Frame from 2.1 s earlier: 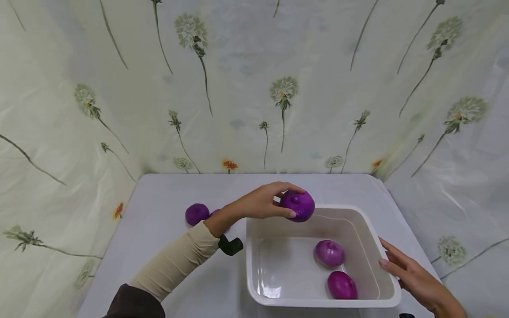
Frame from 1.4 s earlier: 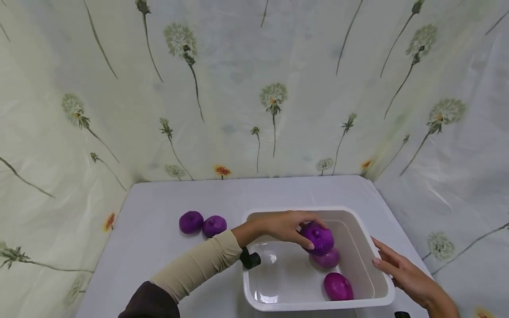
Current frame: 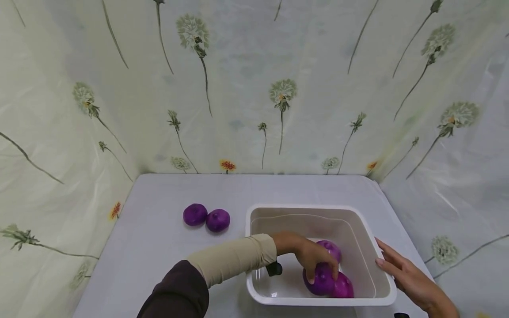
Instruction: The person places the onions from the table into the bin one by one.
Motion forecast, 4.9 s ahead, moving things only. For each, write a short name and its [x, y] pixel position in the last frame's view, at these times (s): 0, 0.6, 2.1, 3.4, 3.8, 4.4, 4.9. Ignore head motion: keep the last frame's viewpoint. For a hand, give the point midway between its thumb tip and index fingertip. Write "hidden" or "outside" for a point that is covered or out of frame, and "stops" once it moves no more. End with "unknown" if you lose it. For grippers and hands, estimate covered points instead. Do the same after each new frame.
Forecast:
purple onion: [320, 278] [316, 284] [312, 285] [309, 281] stops
left hand: [329, 276] [326, 283] [322, 284] [339, 244] [296, 198] [218, 195] [211, 206]

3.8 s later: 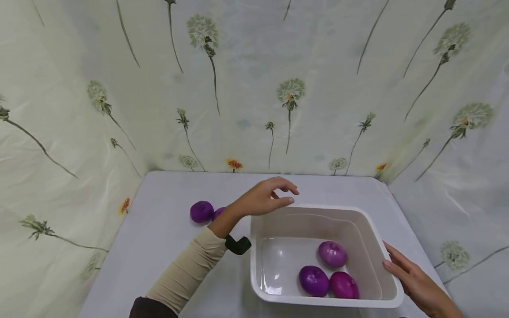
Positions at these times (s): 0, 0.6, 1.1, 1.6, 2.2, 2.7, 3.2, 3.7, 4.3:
purple onion: [201, 212] [201, 212] [202, 212] [202, 213] [199, 211] [204, 202] [228, 191] [271, 197] [310, 218]
left hand: [302, 198] [225, 193] [217, 204] [216, 207] [214, 205] [218, 197] [241, 189] [280, 195] [320, 215]

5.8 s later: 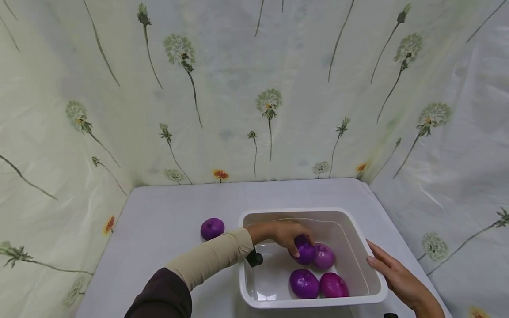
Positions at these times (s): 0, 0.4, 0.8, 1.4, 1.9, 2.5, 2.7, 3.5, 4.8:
purple onion: [302, 250] [301, 251] [301, 252] [299, 256] [298, 259] [297, 259] [297, 259] [297, 260] [293, 259]
left hand: [312, 248] [311, 248] [312, 249] [309, 251] [309, 255] [306, 256] [306, 256] [306, 258] [297, 203]

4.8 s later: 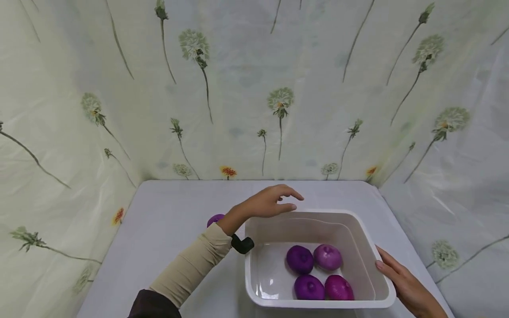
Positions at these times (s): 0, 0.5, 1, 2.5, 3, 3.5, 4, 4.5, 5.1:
purple onion: [216, 222] [216, 222] [219, 225] [222, 225] [221, 223] [224, 209] [242, 202] [269, 221] [289, 246]
left hand: [306, 203] [245, 205] [232, 218] [235, 220] [234, 217] [236, 205] [251, 199] [277, 218] [299, 245]

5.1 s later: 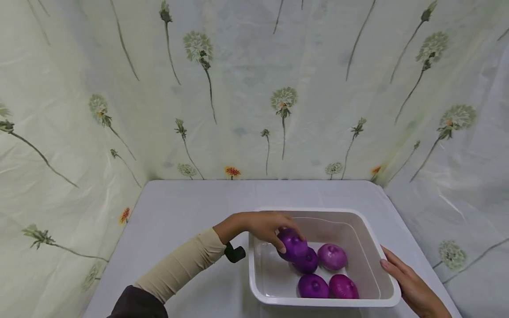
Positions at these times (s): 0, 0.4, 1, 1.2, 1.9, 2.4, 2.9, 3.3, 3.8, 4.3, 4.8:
purple onion: [292, 245] [293, 261] [292, 276] [292, 280] [287, 283] [283, 286] [282, 287] [279, 287] [277, 286] stops
left hand: [302, 243] [303, 258] [302, 273] [300, 277] [297, 282] [294, 286] [292, 289] [291, 289] [292, 290] [296, 288] unknown

